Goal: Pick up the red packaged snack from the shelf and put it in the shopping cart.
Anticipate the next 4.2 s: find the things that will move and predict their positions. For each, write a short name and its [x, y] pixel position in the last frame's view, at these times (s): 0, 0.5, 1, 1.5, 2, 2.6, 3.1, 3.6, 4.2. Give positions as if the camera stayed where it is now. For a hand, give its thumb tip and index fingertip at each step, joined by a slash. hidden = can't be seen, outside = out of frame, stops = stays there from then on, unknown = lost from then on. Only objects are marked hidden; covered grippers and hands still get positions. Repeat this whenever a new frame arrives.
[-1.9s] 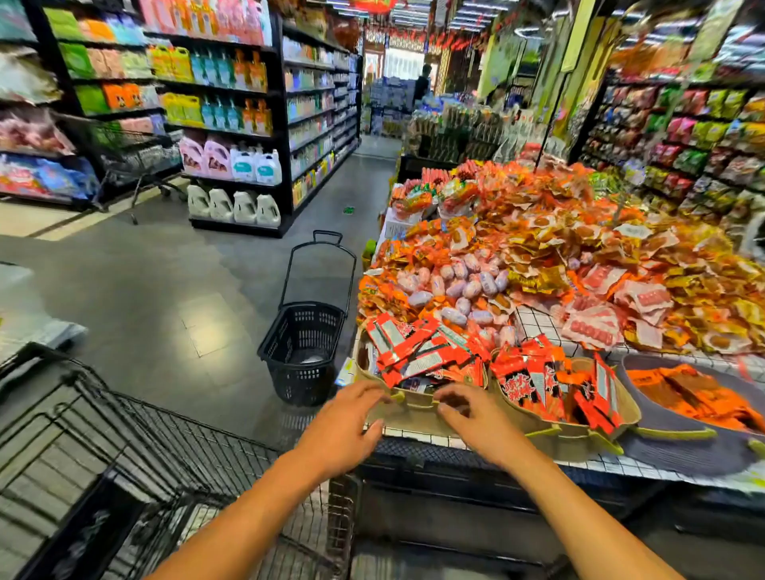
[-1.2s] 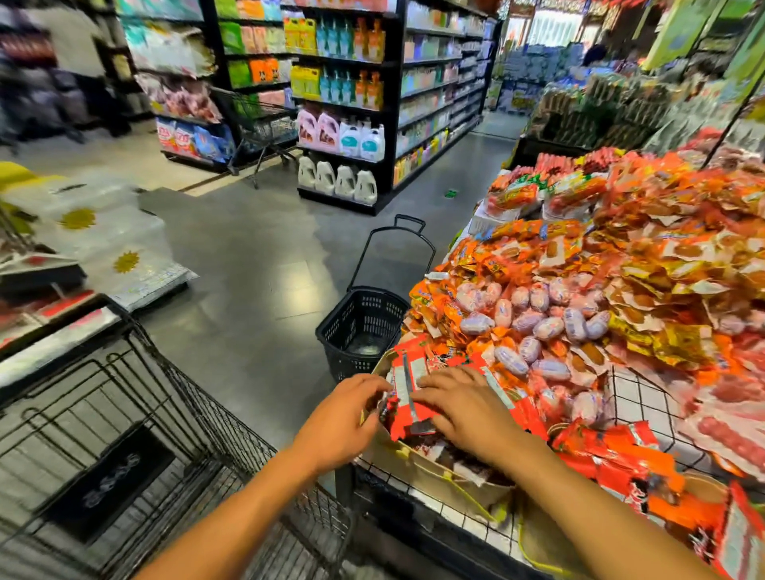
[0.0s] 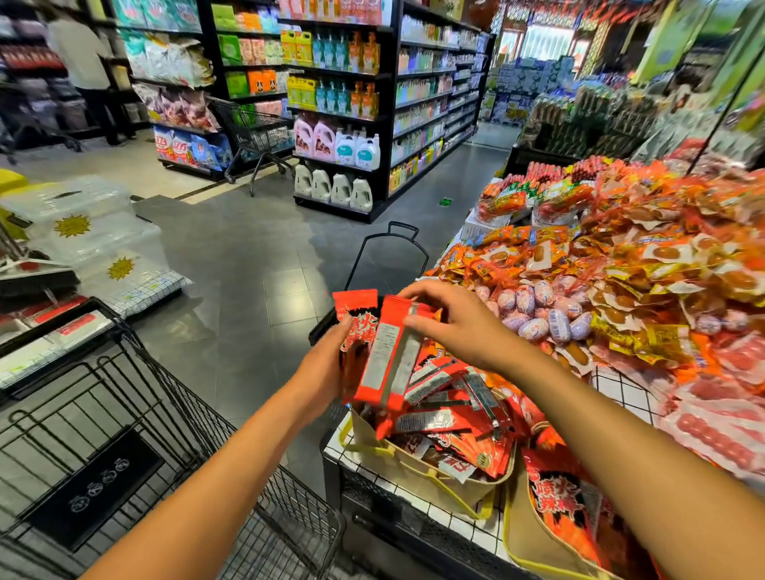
stack of red snack packets: [357, 329] [332, 385] [341, 373] [363, 410] [301, 427] outside outside outside outside
red snack packet: hidden hidden hidden [425, 376] [382, 355] [137, 473] [98, 570] outside outside
left hand: [360, 325]/[378, 329] [337, 373]/[343, 370] [346, 355]/[358, 354] [362, 386]/[365, 383] [287, 409]/[295, 409] outside outside outside outside
right hand: [404, 320]/[396, 302] [397, 425]/[389, 390] [397, 325]/[389, 318] [414, 423]/[409, 393] [399, 349]/[398, 358] [143, 480]/[146, 472] [113, 565]/[110, 559] outside outside

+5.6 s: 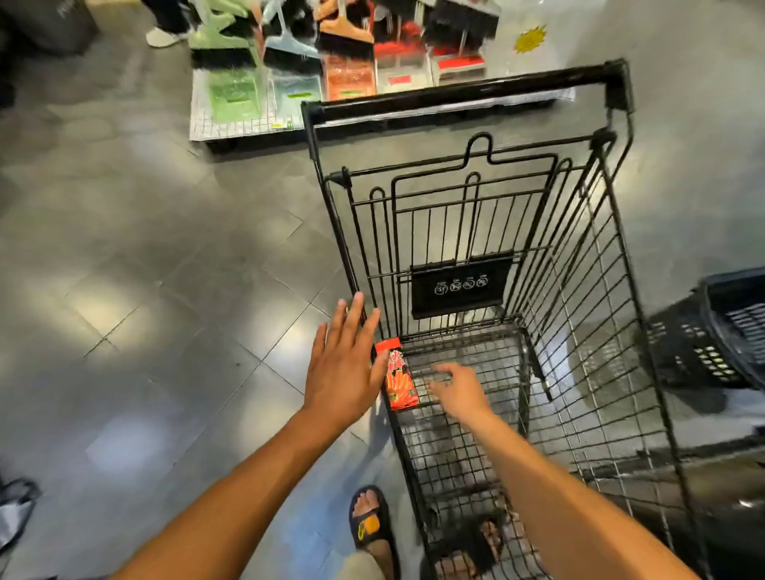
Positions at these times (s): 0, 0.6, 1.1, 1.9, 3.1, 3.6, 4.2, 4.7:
left hand: [383, 350]/[373, 310] outside outside unknown
right hand: [435, 385]/[441, 371] outside unknown

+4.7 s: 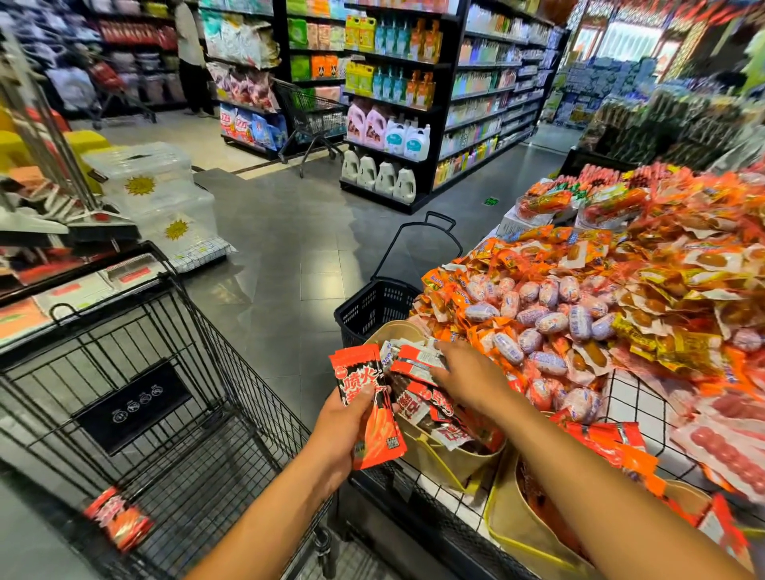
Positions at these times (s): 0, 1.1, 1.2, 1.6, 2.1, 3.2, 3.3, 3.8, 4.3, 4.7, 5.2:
stack of red snack packets: [368, 405] [368, 419] [365, 419] [328, 407] [132, 453] outside outside outside [17, 434] [96, 497] [98, 509]
red snack packet: [436, 404] [441, 393] [442, 394] [414, 347] [196, 396] [76, 499] [77, 500] outside outside hidden hidden
left hand: [370, 386]/[379, 383] [377, 396]/[376, 392] [374, 396]/[376, 393] [341, 387]/[342, 383] [131, 431]/[136, 429] outside outside outside outside [11, 470]/outside [14, 472]/outside
right hand: [432, 368]/[436, 347] [448, 399]/[458, 379] [449, 407]/[457, 382] [420, 344]/[428, 332] [228, 399]/[225, 391] [113, 507]/[118, 496] [112, 510]/[120, 501] [59, 461]/[57, 467] [43, 431]/[41, 426] [97, 490]/[110, 488] [99, 498]/[116, 508]

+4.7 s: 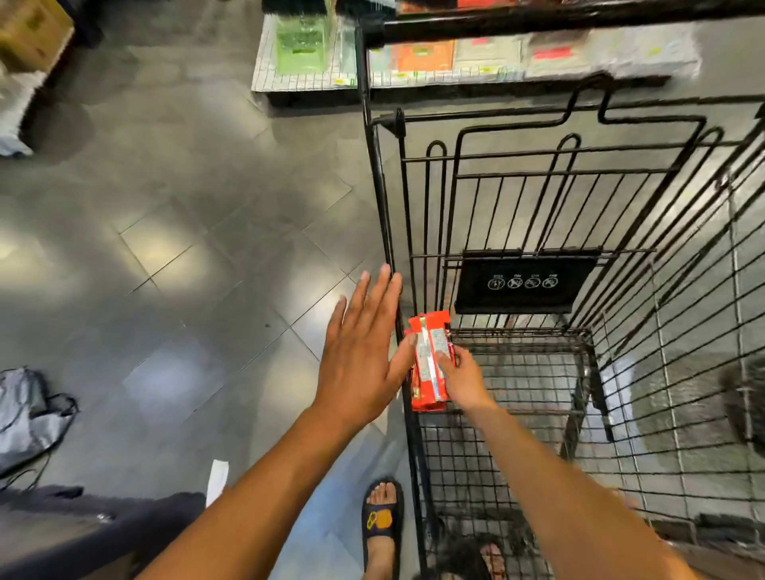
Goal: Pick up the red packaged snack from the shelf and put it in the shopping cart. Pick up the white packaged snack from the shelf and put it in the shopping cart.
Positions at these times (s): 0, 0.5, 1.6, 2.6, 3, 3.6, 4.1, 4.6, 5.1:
stack of red snack packets: [430, 360] [422, 363] [436, 396] stops
left hand: [412, 331]/[392, 275] [411, 332]/[393, 275] outside unknown
right hand: [434, 352]/[440, 352] [428, 352]/[431, 366] outside unknown

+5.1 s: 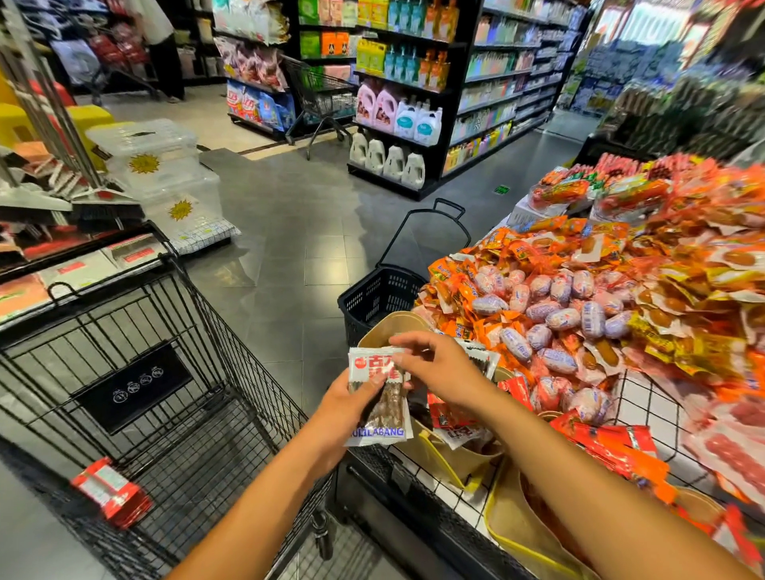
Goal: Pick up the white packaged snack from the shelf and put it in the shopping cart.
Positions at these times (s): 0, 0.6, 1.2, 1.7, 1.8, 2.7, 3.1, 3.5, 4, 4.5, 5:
red snack packet: [454, 413] [460, 403] [269, 334] [122, 419] [110, 437] [104, 485] stops
stack of white snack packets: [379, 396] [359, 395] [185, 397] outside outside outside [41, 447] [185, 527] outside stops
left hand: [384, 374]/[388, 370] [351, 380]/[361, 374] [177, 392]/[190, 379] outside outside outside [28, 453]/[24, 439] [72, 491]/[65, 466] [71, 495]/[71, 467] [68, 495]/[74, 474] [185, 463]/[200, 436]
right hand: [394, 358]/[387, 345] [473, 395]/[468, 379] [282, 334]/[284, 327] [125, 416]/[124, 414] [115, 433]/[108, 430] [45, 437]/[42, 449] [67, 435]/[67, 428] [184, 519]/[190, 514] [213, 578]/[218, 568] [196, 521]/[200, 520] [243, 455]/[247, 441]

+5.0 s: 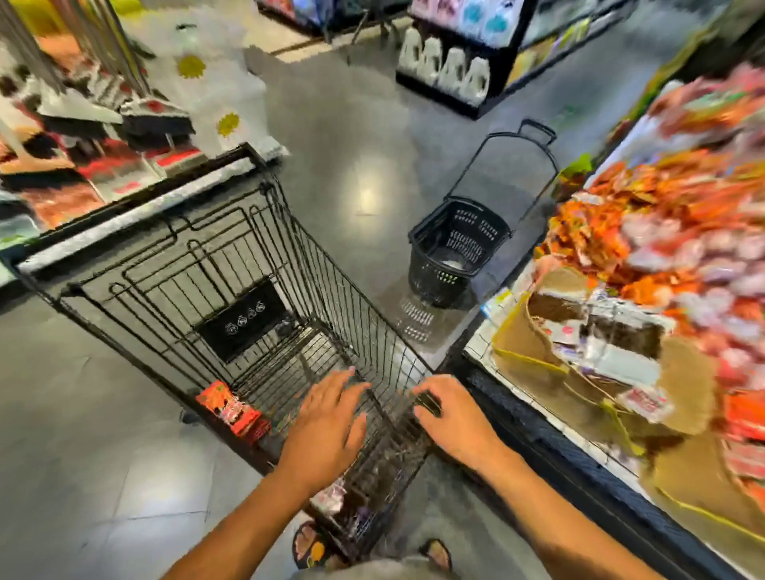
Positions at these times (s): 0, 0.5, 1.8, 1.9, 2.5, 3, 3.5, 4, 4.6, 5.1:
stack of white snack packets: [622, 341] [622, 341] [537, 331] [534, 331] [569, 324] [531, 333] [530, 333] [543, 333] [526, 343] [515, 341]
white snack packet: hidden hidden hidden hidden hidden hidden hidden [661, 367] [634, 343] [706, 302]
left hand: [363, 414]/[364, 386] [558, 382]/[562, 339] [574, 334]/[576, 318] [569, 332]/[573, 317] [619, 311]/[611, 304] [570, 329]/[569, 315] [563, 332]/[564, 318] [575, 318]/[581, 318] [572, 333]/[567, 326] [555, 332]/[551, 326]
right hand: [414, 408]/[411, 394] [617, 354]/[614, 331] [623, 342]/[640, 304] [629, 337]/[649, 305] [628, 306]/[631, 285] [653, 349]/[676, 317] [653, 337]/[676, 325] [665, 312]/[663, 284] [632, 346]/[665, 329] [692, 296]/[692, 303]

